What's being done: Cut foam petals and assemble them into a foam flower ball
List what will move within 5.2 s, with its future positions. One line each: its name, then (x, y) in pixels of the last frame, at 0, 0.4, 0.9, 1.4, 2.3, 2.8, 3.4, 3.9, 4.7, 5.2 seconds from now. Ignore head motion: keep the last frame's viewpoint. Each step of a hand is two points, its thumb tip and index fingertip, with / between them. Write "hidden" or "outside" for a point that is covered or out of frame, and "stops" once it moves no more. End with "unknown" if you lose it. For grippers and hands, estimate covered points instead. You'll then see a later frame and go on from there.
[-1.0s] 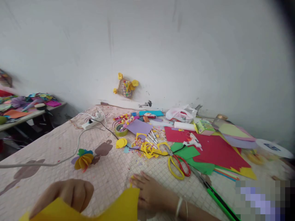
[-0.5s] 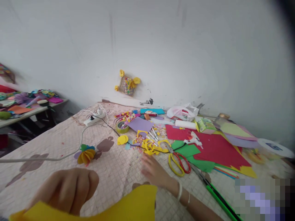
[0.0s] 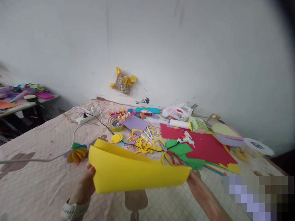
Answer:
yellow foam sheet: (136, 172) (136, 201) (135, 194) (133, 189) (135, 191) (137, 192) (138, 191) (139, 192) (136, 192) (136, 192)
right hand: (192, 183)/(174, 166) (173, 205)/(172, 209) (165, 197)/(161, 194) (164, 187)/(166, 195) (165, 188)/(168, 196) (164, 188)/(169, 198) (164, 186)/(170, 199) (164, 186)/(170, 199) (165, 185)/(171, 193) (165, 185)/(170, 191)

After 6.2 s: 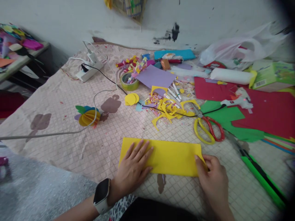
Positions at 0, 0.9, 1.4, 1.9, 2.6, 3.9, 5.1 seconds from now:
right hand: (195, 156)/(200, 160) (195, 156)/(200, 159) (197, 157)/(200, 152) stops

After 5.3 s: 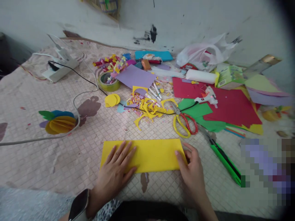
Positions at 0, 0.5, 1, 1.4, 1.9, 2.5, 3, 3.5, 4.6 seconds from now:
left hand: (134, 165)/(136, 148) (134, 166)/(137, 148) (135, 166)/(136, 148) (134, 166)/(136, 148) (135, 167)/(136, 148) (135, 167)/(137, 148) (151, 191)/(154, 167) (124, 197)/(122, 174) (139, 166)/(137, 171)
right hand: (178, 152)/(183, 144) (138, 198)/(133, 172) (144, 201)/(136, 173) (146, 199)/(136, 174) (165, 201)/(156, 173) (194, 195)/(189, 174) (157, 194)/(152, 166) (157, 194)/(151, 167) (158, 165)/(156, 165)

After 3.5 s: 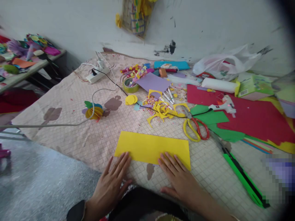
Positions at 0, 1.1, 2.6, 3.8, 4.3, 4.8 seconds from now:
yellow foam sheet: (153, 149) (153, 143) (174, 151) (177, 162) (226, 167) (184, 142)
left hand: (131, 179)/(132, 158) (147, 153)/(145, 157) (171, 149)/(167, 155) (176, 160)/(174, 167) (117, 128)/(118, 130) (159, 136)/(170, 135)
right hand: (160, 187)/(158, 161) (164, 157)/(162, 158) (178, 149)/(178, 154) (193, 162)/(186, 169) (238, 164)/(230, 162) (218, 154)/(203, 149)

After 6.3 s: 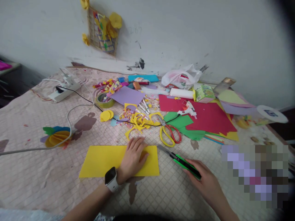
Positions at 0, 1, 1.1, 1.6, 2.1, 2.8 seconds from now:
green utility knife: (183, 164) (181, 176) (179, 176) (179, 179) (177, 180) (172, 181)
left hand: (145, 153)/(148, 146) (151, 177)/(160, 163) (151, 178)/(159, 161) (152, 178)/(160, 161) (150, 172)/(160, 161) (150, 172)/(159, 161)
right hand: (186, 169)/(184, 162) (186, 180)/(180, 171) (185, 180)/(177, 171) (186, 184)/(176, 175) (182, 184)/(173, 175) (178, 186)/(169, 175)

